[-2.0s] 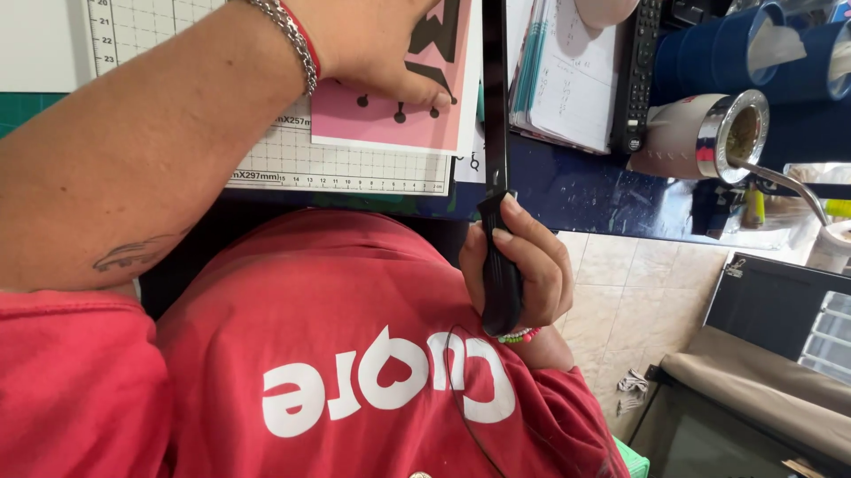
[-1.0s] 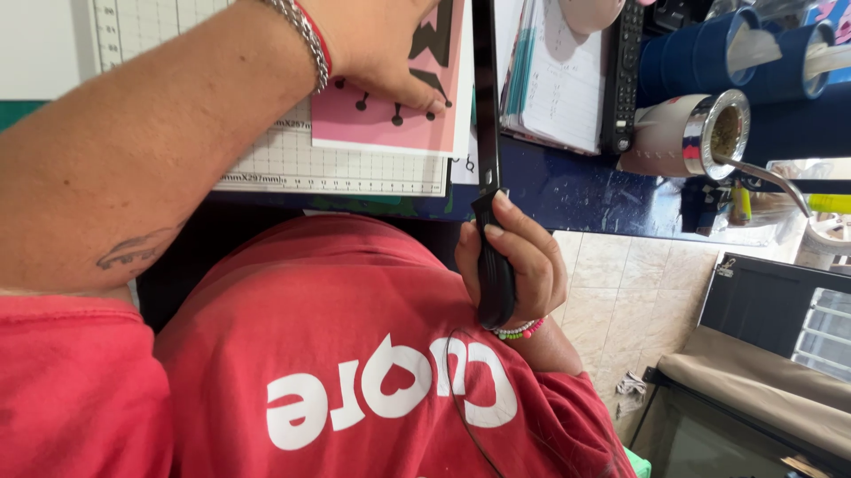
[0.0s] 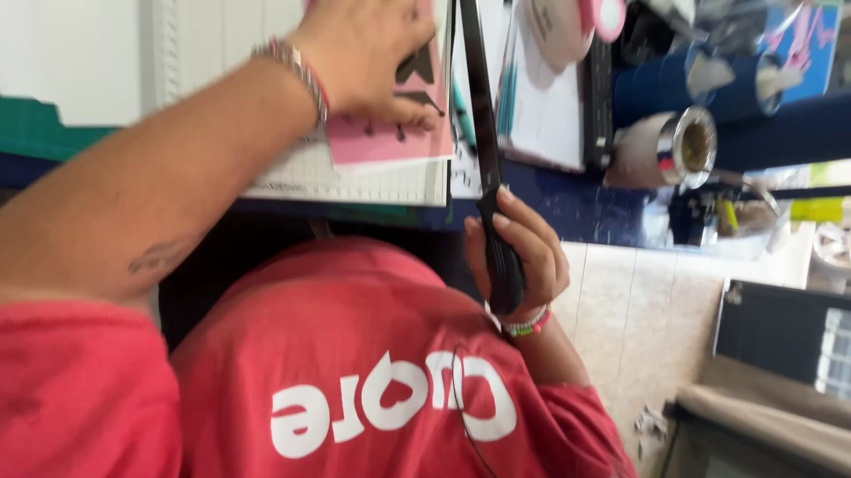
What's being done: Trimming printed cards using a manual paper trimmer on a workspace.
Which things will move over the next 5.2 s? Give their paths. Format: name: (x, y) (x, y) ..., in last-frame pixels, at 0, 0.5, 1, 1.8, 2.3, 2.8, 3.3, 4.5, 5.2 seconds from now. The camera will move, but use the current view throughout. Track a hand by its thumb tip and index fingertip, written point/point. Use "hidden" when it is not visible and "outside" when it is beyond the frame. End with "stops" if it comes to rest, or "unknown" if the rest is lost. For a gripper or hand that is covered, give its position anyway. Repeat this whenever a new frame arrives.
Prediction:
black paper trimmer blade arm: (489, 189) (500, 183) (493, 178) (485, 179) (483, 181) (483, 184) (481, 187) (462, 186) (470, 188)
pink MA crown card: (386, 73) (345, 59) (362, 56) (360, 51) (360, 50) (359, 66) (358, 68) hidden (325, 73)
left hand: (436, 132)/(412, 38) (432, 129)/(423, 42) (451, 116)/(454, 43) (447, 108)/(453, 36) (447, 107)/(452, 38) (446, 106)/(450, 33) (460, 125)/(446, 39) unknown
right hand: (471, 222)/(502, 225) (482, 217)/(510, 218) (478, 217)/(497, 218) (470, 219)/(489, 221) (468, 221)/(487, 221) (468, 220)/(488, 222) (468, 219)/(488, 220) (438, 230)/(461, 229) (487, 221)/(493, 190)

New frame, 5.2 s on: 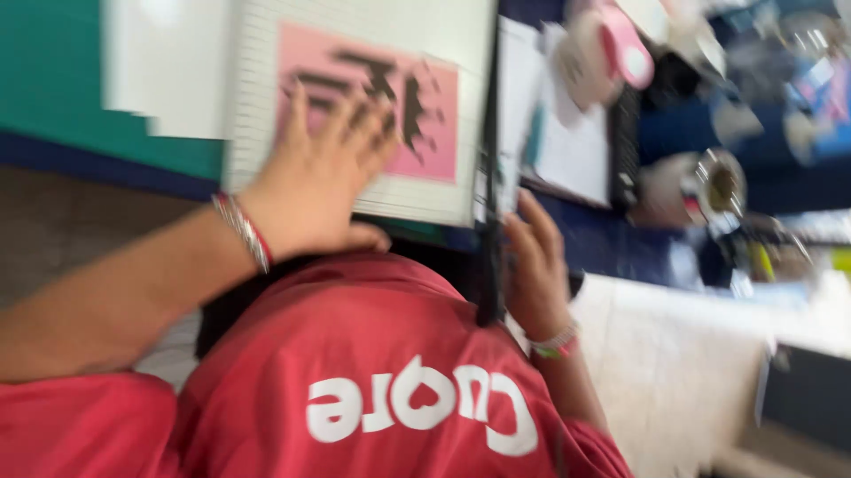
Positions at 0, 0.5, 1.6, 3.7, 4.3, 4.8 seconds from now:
pink MA crown card: (368, 104) (294, 163) (282, 75) hidden hidden hidden
pink MA crown card with white border: hidden hidden hidden (212, 20) outside outside
small white sheets: (183, 66) (183, 66) (183, 66) hidden outside outside
left hand: (390, 240)/(404, 133) (301, 212)/(306, 174) (248, 3)/outside unknown
right hand: (504, 247)/(511, 217) (351, 198)/(328, 175) (369, 75)/(343, 84) outside unknown

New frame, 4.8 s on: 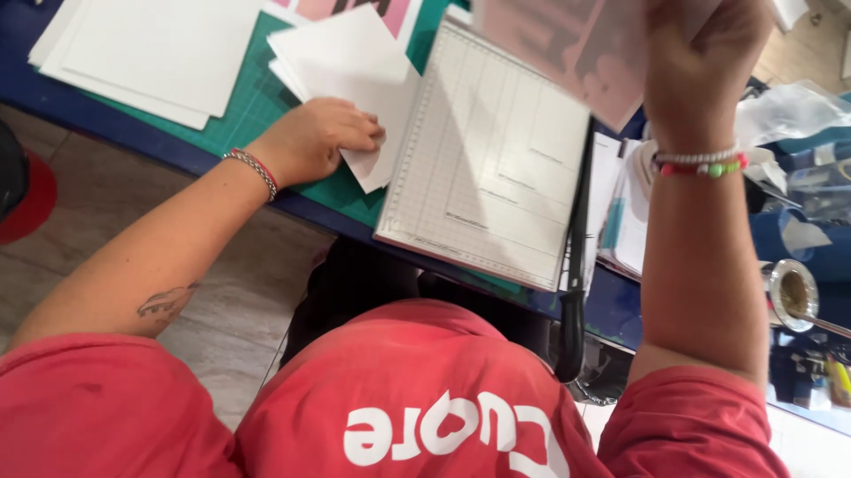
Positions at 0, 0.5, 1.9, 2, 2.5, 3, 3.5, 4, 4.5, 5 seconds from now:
black paper trimmer blade arm: (576, 266) (576, 266) (576, 266) (571, 278) (612, 265) (618, 261) (619, 281) (607, 273) (590, 276) (593, 263)
pink MA crown card with white border: (572, 46) (555, 114) (492, 188) (501, 185) (508, 180) (517, 180) (481, 182) (414, 179) (430, 180) (447, 181)
small white sheets: (348, 80) (346, 130) stops
left hand: (333, 137)/(373, 149) (417, 137)/(417, 127) (535, 215)/(534, 170) (546, 218)/(541, 160) (557, 219)/(565, 151) (565, 218)/(570, 151) (498, 210)/(500, 153) (435, 192)/(406, 105) unknown
right hand: outside/(692, 32) (630, 98)/(613, 90) (557, 353)/(588, 334) (542, 357)/(574, 346) (602, 347)/(643, 338) (610, 351)/(647, 341) (586, 349)/(614, 337) (583, 329)/(620, 312) (610, 320)/(622, 297) (579, 323)/(598, 287)

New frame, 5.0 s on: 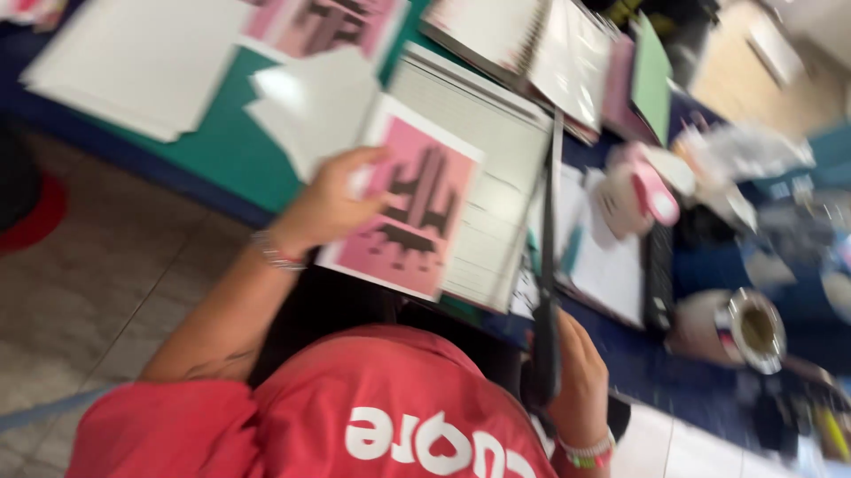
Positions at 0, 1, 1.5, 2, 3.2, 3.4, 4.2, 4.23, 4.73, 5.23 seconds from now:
black paper trimmer blade arm: (547, 285) (543, 292) (550, 293) (565, 283) (553, 296) (552, 296) (545, 297) stops
pink MA crown card with white border: (406, 199) (420, 199) (452, 207) (486, 212) (485, 215) (485, 216) (483, 218) (482, 218) (482, 219) (481, 231)
left hand: (389, 194)/(388, 152) (428, 226)/(433, 170) (487, 264)/(508, 177) (523, 274)/(545, 181) (528, 257)/(545, 178) (526, 256)/(546, 178) (526, 258)/(544, 180) (526, 258)/(545, 179) (526, 255)/(544, 180) (523, 260)/(531, 208)
right hand: (531, 346)/(551, 310) (620, 345)/(591, 318) (528, 363)/(571, 342) (556, 358)/(589, 352) (539, 370)/(563, 361) (538, 369)/(560, 361) (531, 365)/(551, 359) (530, 365)/(550, 360) (524, 363)/(542, 358) (525, 360)/(545, 357)

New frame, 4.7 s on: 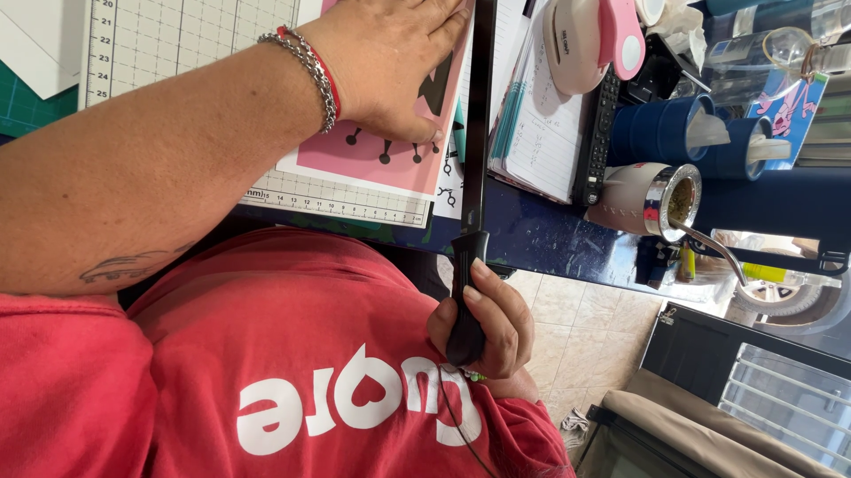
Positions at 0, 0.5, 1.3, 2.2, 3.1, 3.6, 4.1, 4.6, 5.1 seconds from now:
black paper trimmer blade arm: (472, 223) (474, 223) (476, 220) (475, 220) (475, 218) (475, 217) (455, 223) (461, 229) (478, 228)
pink MA crown card with white border: (378, 80) (378, 98) (380, 100) (382, 99) (381, 99) (383, 97) (380, 102) (374, 95) (382, 80)
left hand: (445, 138)/(469, 7) (441, 142)/(449, 56) (439, 143)/(454, 55) (433, 163)/(442, 59) (433, 160)/(444, 59) (434, 161)/(446, 57) (437, 165)/(447, 60) (433, 161)/(427, 59) (432, 168)/(451, 28)
right hand: (451, 305)/(473, 296) (453, 304)/(476, 296) (455, 302)/(477, 293) (454, 300)/(477, 292) (454, 297)/(476, 288) (456, 296)/(478, 289) (422, 288)/(441, 285) (432, 290)/(453, 287) (448, 295)/(472, 288)

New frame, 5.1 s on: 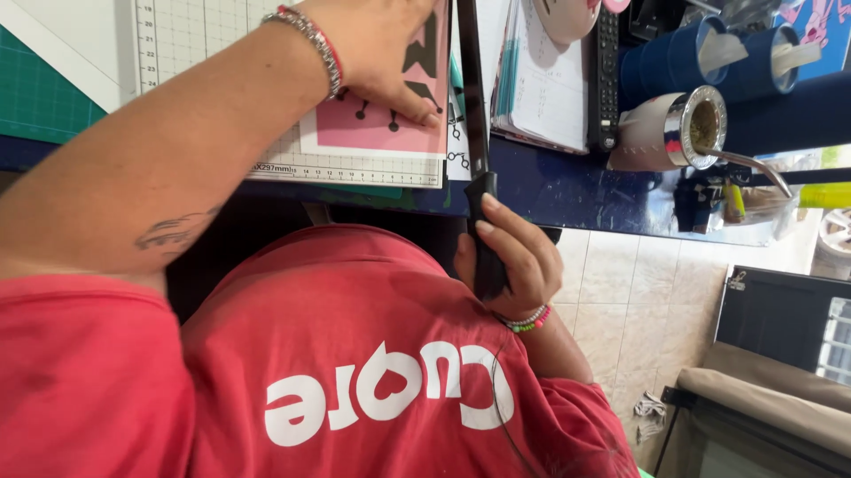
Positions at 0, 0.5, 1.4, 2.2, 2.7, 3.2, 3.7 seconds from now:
pink MA crown card with white border: (379, 64) (304, 42) (342, 41) stops
left hand: (436, 134)/(434, 5) (385, 123)/(387, 99) (454, 85)/(443, 20) (454, 80)/(445, 15) (456, 80)/(447, 10) stops

